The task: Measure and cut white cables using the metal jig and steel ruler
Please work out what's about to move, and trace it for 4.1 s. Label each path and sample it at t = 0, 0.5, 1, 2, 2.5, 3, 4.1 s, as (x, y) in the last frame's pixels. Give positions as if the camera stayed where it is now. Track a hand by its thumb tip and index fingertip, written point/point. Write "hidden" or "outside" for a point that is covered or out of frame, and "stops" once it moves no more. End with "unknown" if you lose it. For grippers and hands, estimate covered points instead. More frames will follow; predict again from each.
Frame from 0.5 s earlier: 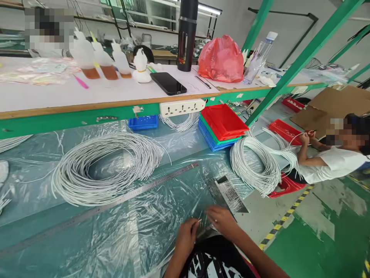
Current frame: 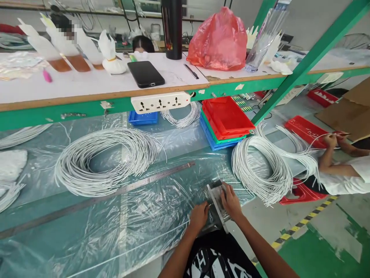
metal cutting jig: (217, 203) (221, 211) (220, 208) (219, 205) (222, 208) stops
single white cable: (145, 242) (122, 257) (116, 263) (96, 260) (122, 263) (125, 260) (124, 259)
left hand: (205, 206)/(208, 208) (210, 214)/(212, 212) (208, 215)/(213, 213) (207, 209)/(210, 210) (212, 214)/(213, 214) stops
right hand: (222, 190)/(220, 182) (222, 199)/(221, 187) (220, 198)/(220, 187) (221, 192)/(221, 184) (222, 197)/(223, 188) stops

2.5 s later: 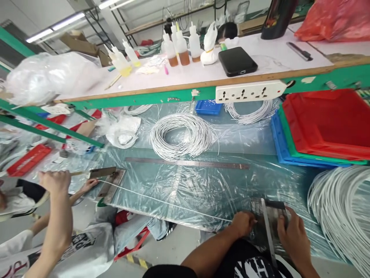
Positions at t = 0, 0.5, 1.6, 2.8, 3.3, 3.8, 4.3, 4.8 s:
metal cutting jig: (271, 225) (271, 225) (271, 225) (265, 218) (269, 220) (268, 219) stops
single white cable: (173, 205) (175, 205) (175, 204) (165, 196) (175, 205) (163, 211) (159, 169) (174, 156)
left hand: (256, 223)/(257, 224) (257, 224)/(257, 224) (256, 225)/(256, 223) (254, 218)/(255, 219) (254, 225)/(254, 222) (214, 220)/(218, 219) (193, 185)/(196, 184) (237, 166)/(239, 166)
right hand: (281, 215)/(285, 206) (281, 215)/(286, 207) (280, 215)/(286, 208) (282, 211)/(283, 203) (271, 219)/(275, 208) unknown

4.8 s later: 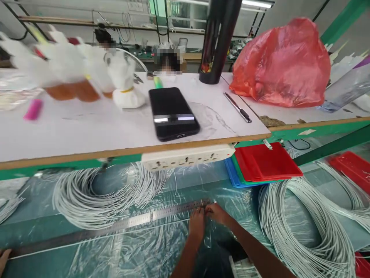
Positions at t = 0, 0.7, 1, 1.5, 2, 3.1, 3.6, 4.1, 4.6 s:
single white cable: (104, 236) (116, 226) (131, 233) (131, 233) (130, 235) (117, 229) (118, 224) (113, 222) (106, 229)
left hand: (201, 214)/(204, 211) (203, 210)/(205, 211) (205, 218)/(203, 216) (204, 218)/(203, 216) (206, 220)/(203, 219) (201, 211)/(203, 212) (199, 205)/(203, 206) (143, 219)/(155, 218) (128, 224)/(146, 221)

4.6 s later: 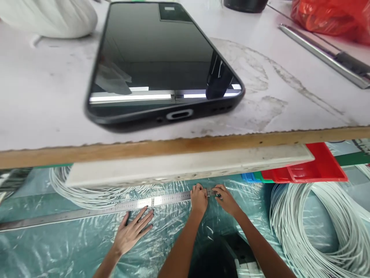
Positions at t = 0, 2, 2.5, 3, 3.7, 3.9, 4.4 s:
single white cable: (101, 217) (156, 205) (160, 206) (160, 206) (160, 207) (161, 206) (124, 230)
left hand: (127, 210)/(146, 208) (212, 192)/(211, 194) (213, 193)/(211, 195) (213, 194)/(213, 197) (213, 195)/(212, 196) (212, 194)/(212, 196) (219, 206)/(217, 199)

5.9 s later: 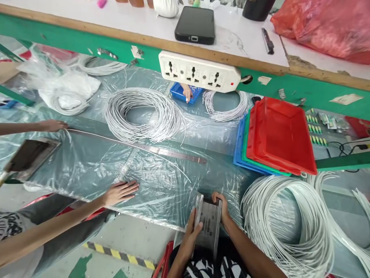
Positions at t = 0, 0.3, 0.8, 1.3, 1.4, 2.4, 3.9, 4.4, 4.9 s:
metal cutting jig: (208, 222) (208, 224) (209, 225) (209, 225) (209, 225) (209, 226) (187, 213) stops
single white cable: (136, 146) (136, 146) (136, 146) (136, 146) (136, 146) (136, 146) (126, 153) (99, 139) (94, 144)
left hand: (200, 220)/(194, 208) (200, 221)/(195, 208) (200, 221)/(195, 209) (201, 221)/(195, 208) (201, 221)/(195, 209) (201, 221)/(195, 209) (80, 187)/(96, 187) outside/(21, 132) (45, 151)/(56, 149)
right hand: (217, 191)/(216, 203) (218, 191)/(217, 203) (217, 192)/(216, 203) (217, 193)/(217, 204) (217, 194)/(217, 204) (217, 193)/(217, 204) (157, 181)/(157, 179) (133, 127)/(127, 126) (170, 130)/(173, 130)

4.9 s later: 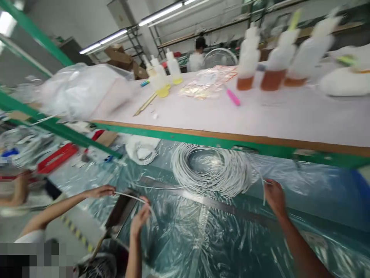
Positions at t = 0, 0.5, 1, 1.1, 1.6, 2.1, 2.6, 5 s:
single white cable: (136, 198) (136, 198) (166, 239) (171, 246) outside outside outside (211, 209)
left hand: (145, 212)/(154, 212) outside outside outside outside outside outside outside
right hand: (263, 183)/(262, 181) outside outside outside outside outside outside (330, 276)/outside

